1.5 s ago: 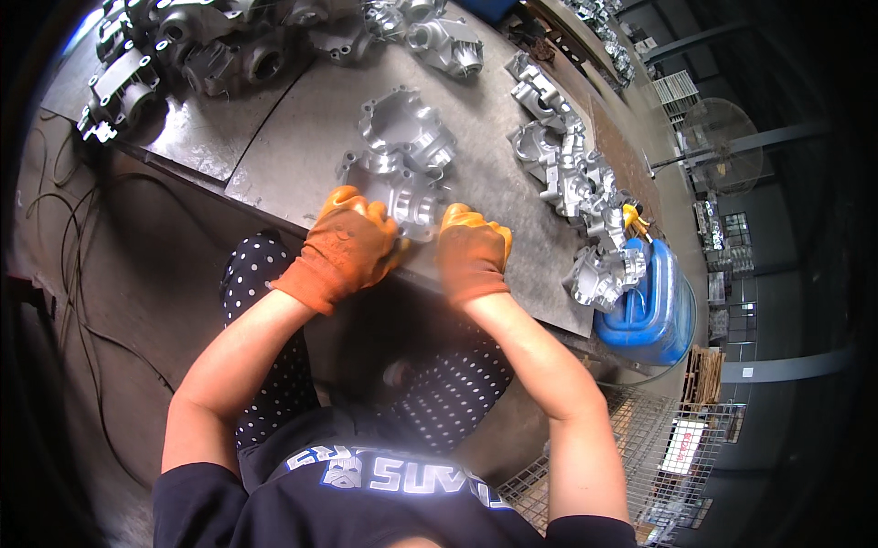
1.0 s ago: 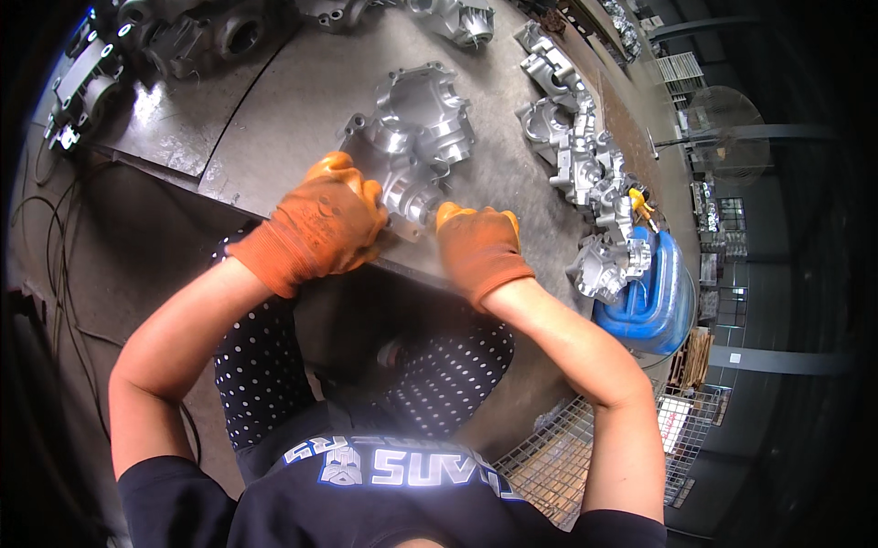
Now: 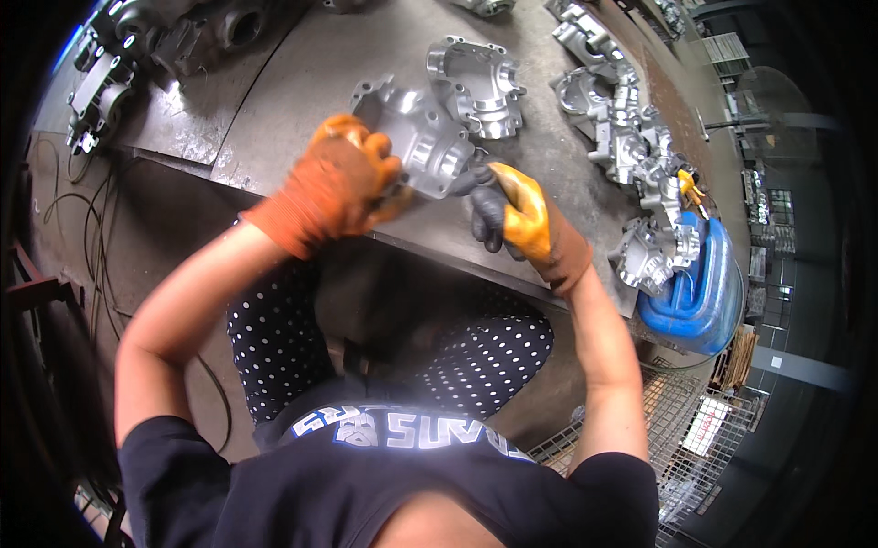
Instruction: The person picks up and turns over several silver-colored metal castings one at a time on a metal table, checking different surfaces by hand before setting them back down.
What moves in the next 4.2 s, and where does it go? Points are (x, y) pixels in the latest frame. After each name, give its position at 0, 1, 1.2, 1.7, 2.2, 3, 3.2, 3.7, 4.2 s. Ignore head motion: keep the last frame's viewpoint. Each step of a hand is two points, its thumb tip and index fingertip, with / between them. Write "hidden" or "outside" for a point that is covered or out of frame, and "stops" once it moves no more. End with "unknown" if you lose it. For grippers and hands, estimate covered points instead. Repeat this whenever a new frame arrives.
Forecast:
silver metal housing casting: (412, 137) (480, 197) (480, 194) (480, 196) (471, 194) (475, 195) (456, 184) (497, 157) (493, 155)
silver metal housing casting: (476, 85) (476, 85) (476, 85) (476, 85) (476, 85) (476, 85) (483, 77) (374, 96) (362, 120)
small dark-handled deburring tool: (473, 181) (518, 238) (519, 237) (514, 244) (504, 246) (504, 250) (433, 257) (577, 186) hidden
left hand: (393, 200)/(389, 170) (473, 252)/(456, 233) (469, 251)/(460, 228) (477, 257)/(458, 237) (440, 254)/(437, 226) (432, 200)/(454, 175) (466, 92)/(478, 70) (414, 147)/(392, 126) (502, 213)/(488, 173)
right hand: (476, 194)/(462, 196) (519, 241)/(535, 238) (516, 242)/(537, 235) (532, 251)/(543, 239) (532, 268)/(527, 254) (493, 271)/(490, 245) (433, 278)/(444, 250) (568, 201)/(585, 181) (569, 175)/(568, 176)

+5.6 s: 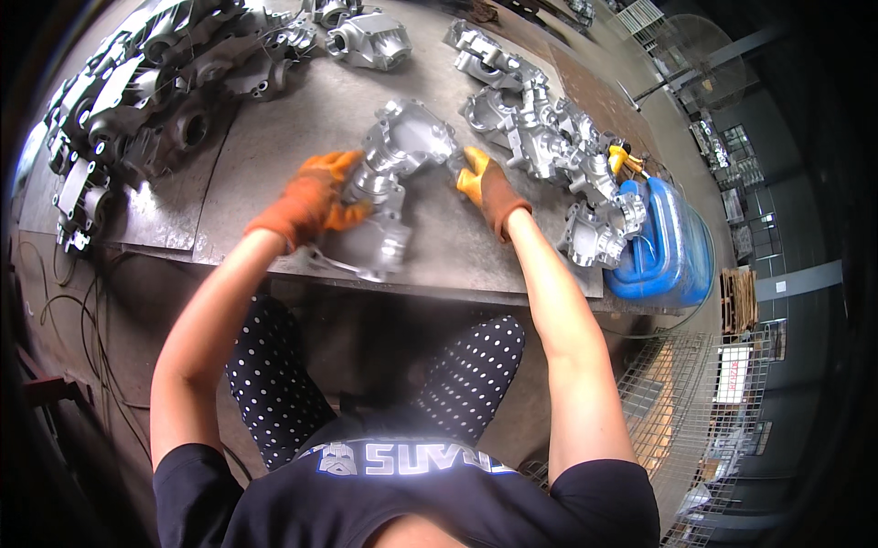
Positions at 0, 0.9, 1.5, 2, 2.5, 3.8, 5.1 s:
silver metal housing casting: (409, 142) (390, 150) (389, 149) (384, 142) (381, 141) (374, 138) (374, 138)
silver metal housing casting: (364, 236) (421, 260) (421, 260) (421, 260) (421, 260) (377, 234) (373, 227)
small dark-handled deburring tool: (460, 162) hidden hidden hidden (431, 175) (444, 209) hidden
left hand: (364, 204)/(362, 152) (394, 198)/(375, 162) (392, 198)/(381, 165) (369, 194)/(370, 161) (347, 191)/(367, 158) (379, 299)/(366, 276) (387, 279)/(366, 266)
right hand: (453, 169)/(462, 148) (454, 151)/(455, 142) (454, 147)/(457, 136) (455, 163)/(454, 155) (457, 181)/(453, 173) (446, 221)/(442, 194) (441, 236)/(443, 221)

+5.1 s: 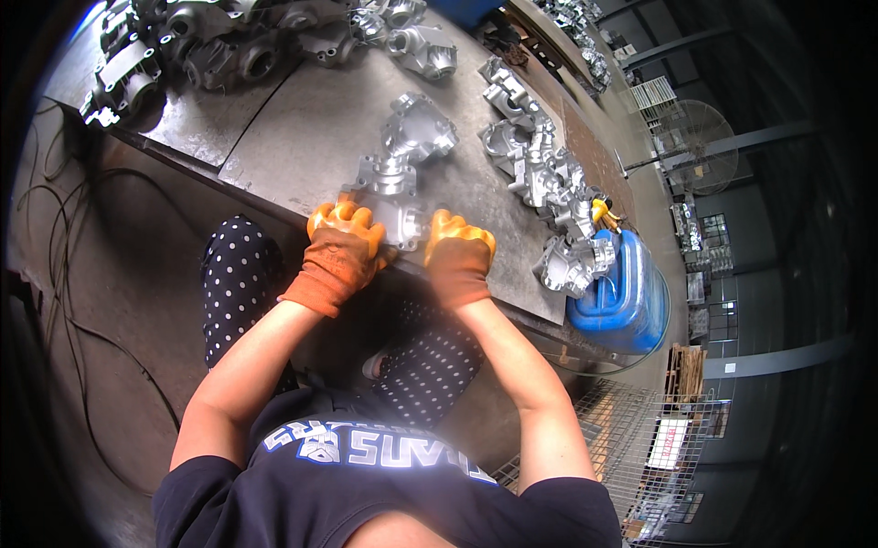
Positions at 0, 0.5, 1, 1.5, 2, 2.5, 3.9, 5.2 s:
silver metal housing casting: (418, 129) (418, 129) (418, 129) (418, 129) (418, 129) (429, 137) (383, 154) (383, 154)
silver metal housing casting: (387, 205) (385, 204) (384, 201) (380, 204) (385, 198) (398, 204) (444, 211) (440, 207)
small dark-handled deburring tool: hidden hidden hidden (403, 249) (422, 240) hidden (491, 248) hidden
left hand: (389, 253)/(373, 236) (388, 254)/(370, 241) (359, 238)/(357, 224) (330, 227)/(351, 215) (346, 224)/(355, 208) (382, 153)/(378, 143) (451, 250)/(444, 207) (450, 263)/(434, 228)
right hand: (442, 230)/(446, 218) (441, 235)/(448, 222) (431, 246)/(436, 238) (426, 261)/(420, 252) (421, 264)/(406, 237) (441, 240)/(447, 215) (485, 244)/(483, 237) (481, 237)/(487, 221)

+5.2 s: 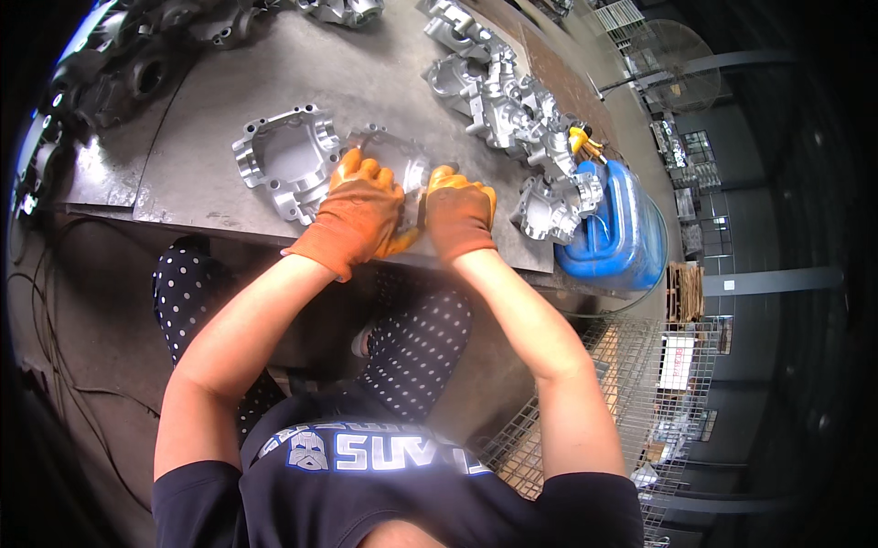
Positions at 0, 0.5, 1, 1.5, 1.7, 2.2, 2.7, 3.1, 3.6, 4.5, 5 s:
silver metal housing casting: (388, 171) (376, 181) (361, 199) (359, 173) (376, 138) (357, 129) (351, 126) (351, 128) (350, 126) (353, 123) (342, 131)
small dark-handled deburring tool: hidden hidden (393, 242) (410, 211) (461, 210) (417, 194) (400, 168) (398, 170) (396, 169) (388, 182) (383, 187)
left hand: (410, 236)/(384, 198) (374, 242)/(369, 201) (327, 255)/(343, 218) (349, 237)/(356, 191) (395, 187)/(401, 122) (359, 178)/(346, 146) (373, 187)/(359, 149) (379, 185)/(363, 154) (380, 183)/(363, 154) (331, 181)/(353, 145) (313, 176)/(341, 143)
right hand: (445, 195)/(450, 175) (438, 222)/(436, 214) (422, 255)/(419, 241) (415, 225)/(406, 225) (463, 195)/(438, 209) (412, 200)/(423, 189) (415, 165)/(423, 152) (421, 160)/(426, 147) (420, 158)/(426, 147) (407, 186)/(404, 182) (375, 203)/(373, 196)

